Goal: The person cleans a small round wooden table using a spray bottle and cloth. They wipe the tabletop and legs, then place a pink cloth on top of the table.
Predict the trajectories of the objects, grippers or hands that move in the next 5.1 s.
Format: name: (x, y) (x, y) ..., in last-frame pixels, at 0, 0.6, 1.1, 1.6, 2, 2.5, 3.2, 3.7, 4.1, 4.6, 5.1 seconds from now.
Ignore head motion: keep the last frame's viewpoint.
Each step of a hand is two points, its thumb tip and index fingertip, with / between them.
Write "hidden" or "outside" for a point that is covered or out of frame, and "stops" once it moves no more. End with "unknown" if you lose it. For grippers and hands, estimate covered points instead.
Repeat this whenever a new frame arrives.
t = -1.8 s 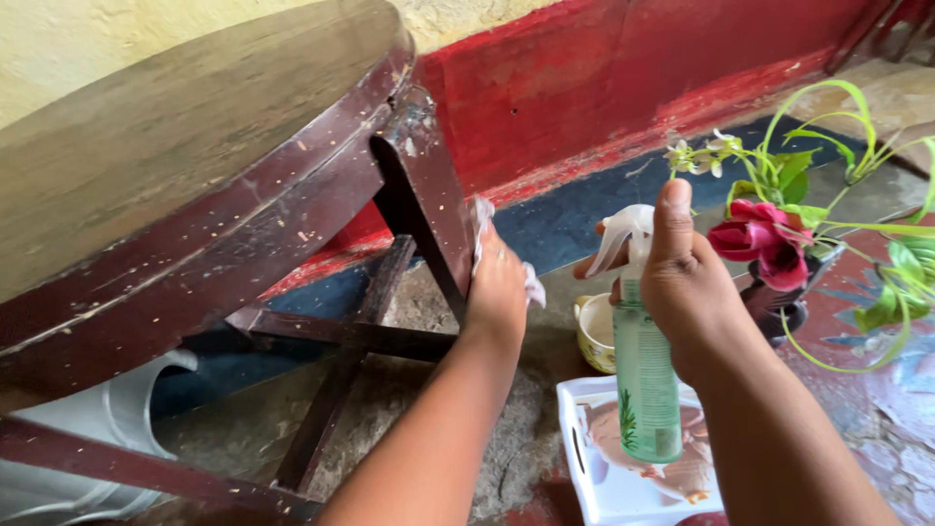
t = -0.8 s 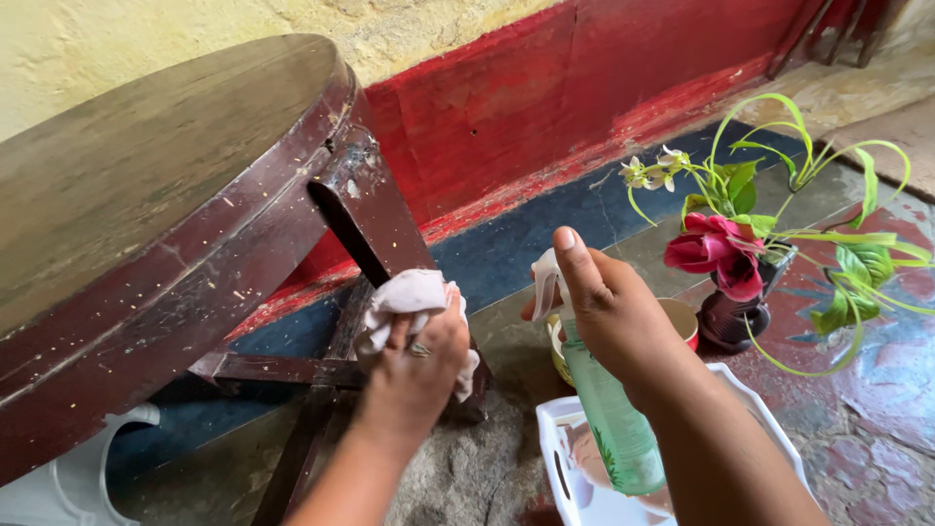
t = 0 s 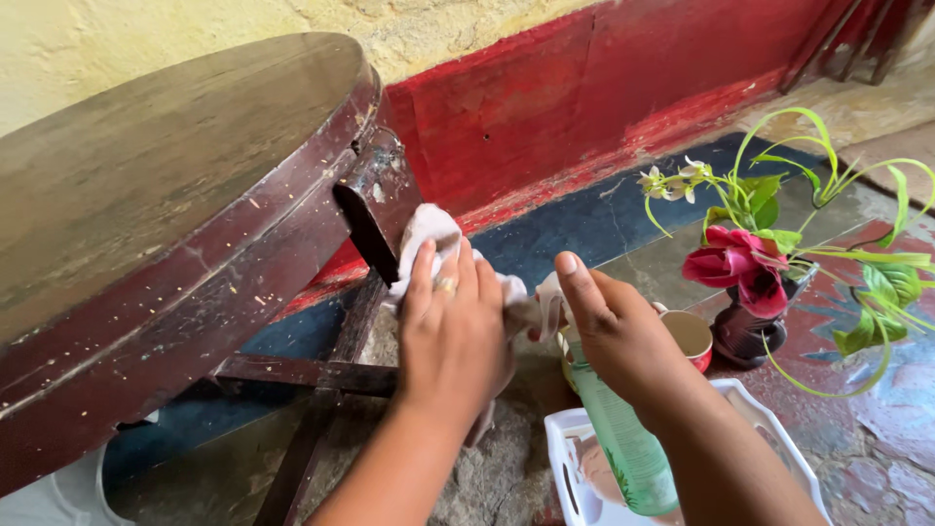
green spray bottle: (611, 413) (582, 366) (536, 422) (513, 475) (490, 446) (420, 484) (399, 510) (440, 480) outside stops
pale pinkish-white wiping cloth: (446, 270) (493, 370) (455, 381) (443, 360) (458, 431) (441, 485) (432, 497) (428, 497) (424, 490) outside outside
left hand: (487, 297)/(475, 261) (527, 399)/(518, 374) (492, 427)/(489, 395) (453, 384)/(490, 334) (481, 463)/(502, 460) (421, 453)/(411, 449) (411, 468)/(401, 457) (402, 465)/(391, 446) (400, 457)/(394, 440) (238, 483)/(314, 450) outside
right hand: (570, 263)/(546, 315) (574, 259)/(543, 322) (575, 255)/(542, 314) (575, 255)/(541, 315) (528, 308)/(537, 334) (521, 346)/(527, 323) (565, 338)/(552, 325) (558, 348)/(544, 333) (546, 339)/(540, 311) outside/(393, 464) (350, 470)/(320, 390)

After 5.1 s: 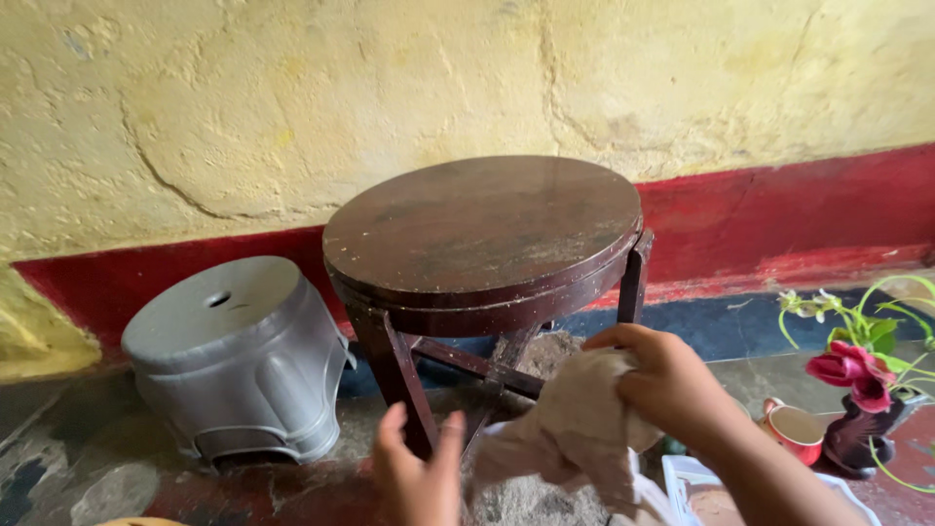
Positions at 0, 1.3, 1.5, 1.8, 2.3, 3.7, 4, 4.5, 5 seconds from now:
pale pinkish-white wiping cloth: (573, 431) (521, 434) (597, 444) (543, 387) (468, 407) (476, 280) (487, 229) (481, 261) (475, 256)
left hand: (455, 418)/(397, 412) (346, 396)/(315, 386) (544, 447)/(513, 438) (462, 403)/(458, 405) (376, 302)/(351, 283) (262, 199)/(291, 230) (327, 185)/(342, 207) (318, 315)/(330, 283) (535, 317)/(485, 265)
right hand: (618, 382)/(596, 343) (605, 259)/(568, 250) (521, 242)/(495, 243) (566, 251)/(549, 216) (632, 297)/(624, 301) (656, 148)/(628, 154) (597, 186)/(597, 150) (660, 263)/(642, 252) (624, 259)/(597, 254)

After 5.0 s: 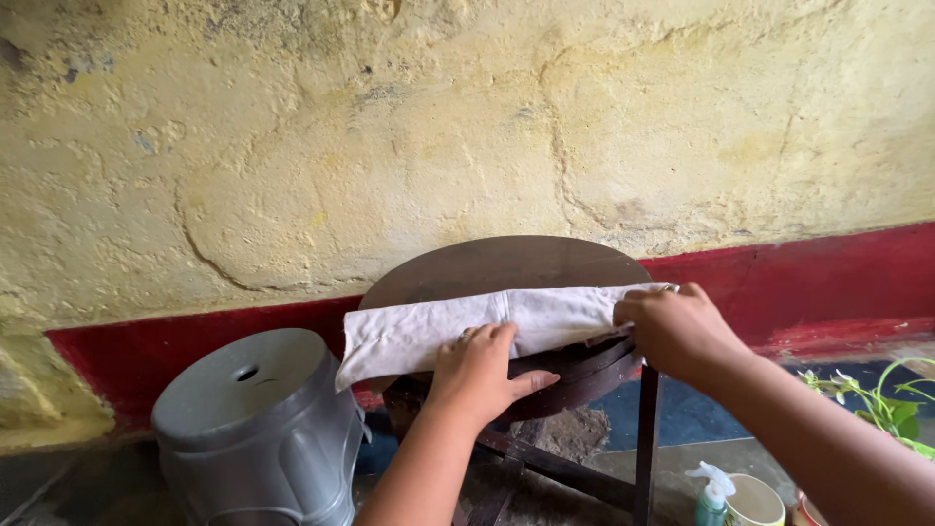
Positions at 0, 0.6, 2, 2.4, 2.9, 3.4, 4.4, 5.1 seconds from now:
pale pinkish-white wiping cloth: (500, 321) (520, 357) (522, 359) (533, 365) (517, 356) (590, 306) (636, 275) (608, 292)
left hand: (558, 382)/(509, 330) (509, 369)/(516, 358) (410, 293)/(473, 310) (457, 356)/(472, 336) (458, 321)/(437, 293) (420, 298)/(402, 300) (398, 290)/(402, 305) (415, 299)/(414, 312)
right hand: (638, 327)/(613, 320) (642, 396)/(606, 362) (559, 322)/(547, 295) (603, 316)/(602, 312) (546, 356)/(533, 321) (593, 329)/(562, 309) (595, 281)/(598, 263) (568, 277)/(580, 269)

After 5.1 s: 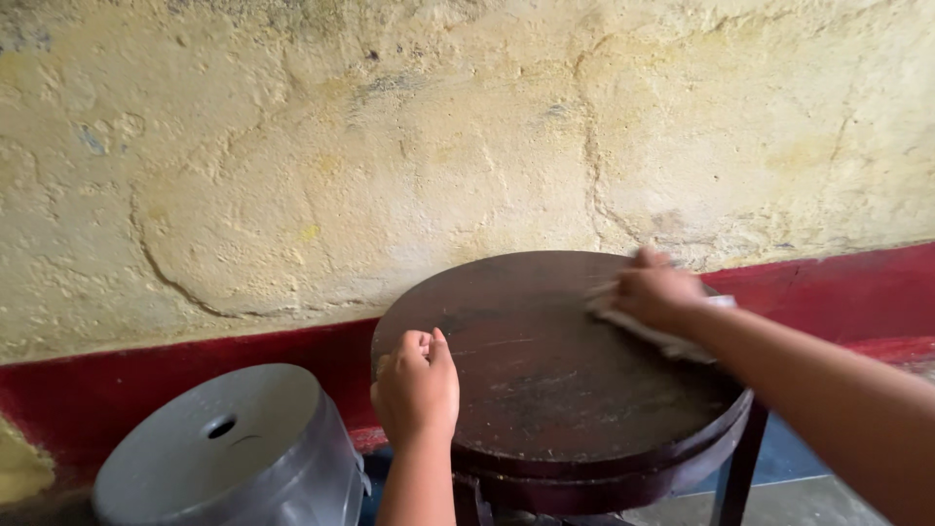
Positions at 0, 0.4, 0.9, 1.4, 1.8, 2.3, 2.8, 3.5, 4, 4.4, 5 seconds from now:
pale pinkish-white wiping cloth: (657, 321) (605, 335) (536, 322) (558, 326) (440, 317) (640, 274) (493, 338) (626, 339) (617, 406) (601, 367) (675, 331)
left hand: (436, 332)/(431, 346) (429, 320)/(431, 346) (419, 327)/(395, 340) (419, 344)/(390, 343) (424, 338)/(397, 320) (461, 338)/(423, 319) (434, 335)/(416, 317) (442, 334)/(418, 323) (442, 333)/(418, 321) (442, 332)/(418, 323) (425, 331)/(409, 332)
right hand: (610, 302)/(621, 292) (566, 326)/(572, 334) (499, 320)/(498, 313) (516, 320)/(515, 317) (410, 321)/(401, 314) (582, 260)/(593, 250) (451, 362)/(434, 334) (598, 355)/(565, 328) (604, 457)/(556, 402) (563, 396)/(538, 354) (630, 346)/(612, 313)

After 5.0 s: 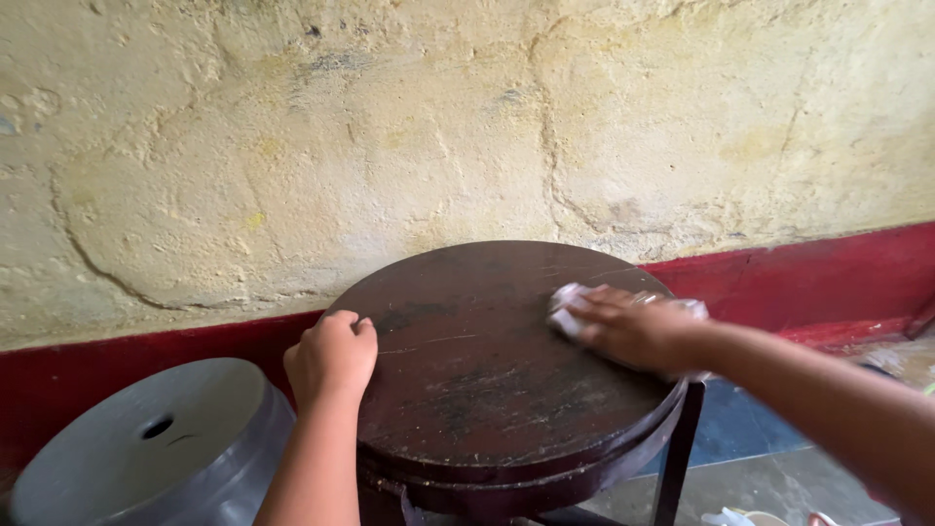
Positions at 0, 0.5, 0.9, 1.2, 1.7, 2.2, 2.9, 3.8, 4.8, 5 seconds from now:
pale pinkish-white wiping cloth: (621, 321) (487, 379) (460, 423) (488, 421) (514, 349) (588, 303) (438, 406) (425, 361) (383, 307) (387, 293)
left hand: (369, 327)/(354, 327) (332, 349)/(314, 363) (331, 339)/(319, 344) (330, 340)/(326, 347) (344, 331)/(328, 346) (359, 336)/(334, 350) (349, 337)/(325, 350) (317, 338)/(327, 346) (333, 312)/(332, 340) (343, 310)/(339, 319)
right hand: (576, 338)/(561, 304) (448, 418)/(427, 375) (446, 484)/(394, 427) (481, 498)/(421, 434) (489, 371)/(471, 337) (563, 263)/(554, 262) (401, 425)/(380, 382) (386, 388)/(357, 361) (344, 340)/(329, 313) (342, 333)/(327, 306)

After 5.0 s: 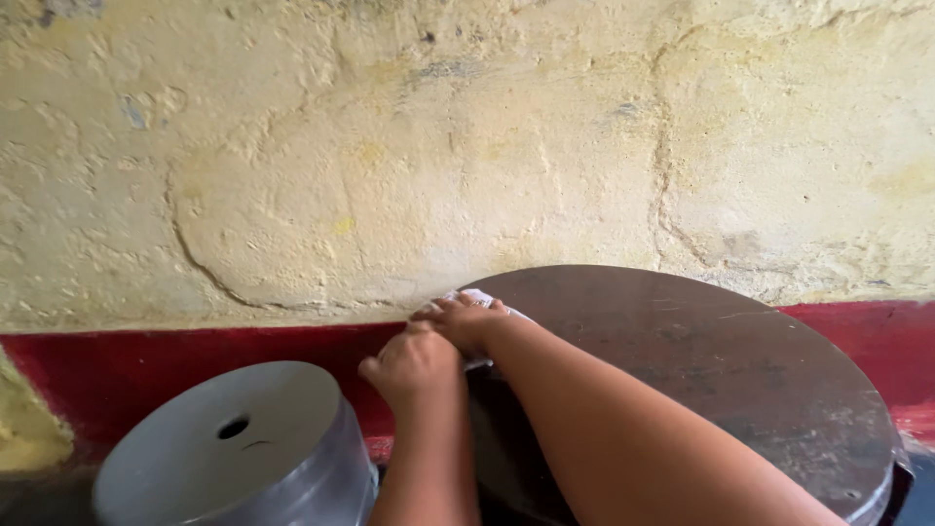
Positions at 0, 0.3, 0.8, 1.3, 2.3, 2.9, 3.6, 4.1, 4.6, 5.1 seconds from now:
pale pinkish-white wiping cloth: (473, 314) (516, 297) (675, 299) (656, 330) (747, 321) (745, 410) (551, 462) outside outside outside
left hand: (430, 329)/(422, 338) (483, 346)/(452, 332) (495, 337)/(455, 321) (490, 326)/(457, 321) (485, 326)/(449, 318) (480, 323)/(449, 317) (473, 309)/(450, 324) (476, 370)/(449, 355) outside outside
right hand: (424, 353)/(409, 321) (479, 291)/(477, 277) (636, 281)/(639, 268) (607, 322)/(608, 299) (685, 332)/(662, 302) (709, 431)/(656, 373) (491, 524)/(464, 425) outside/(719, 471) outside outside

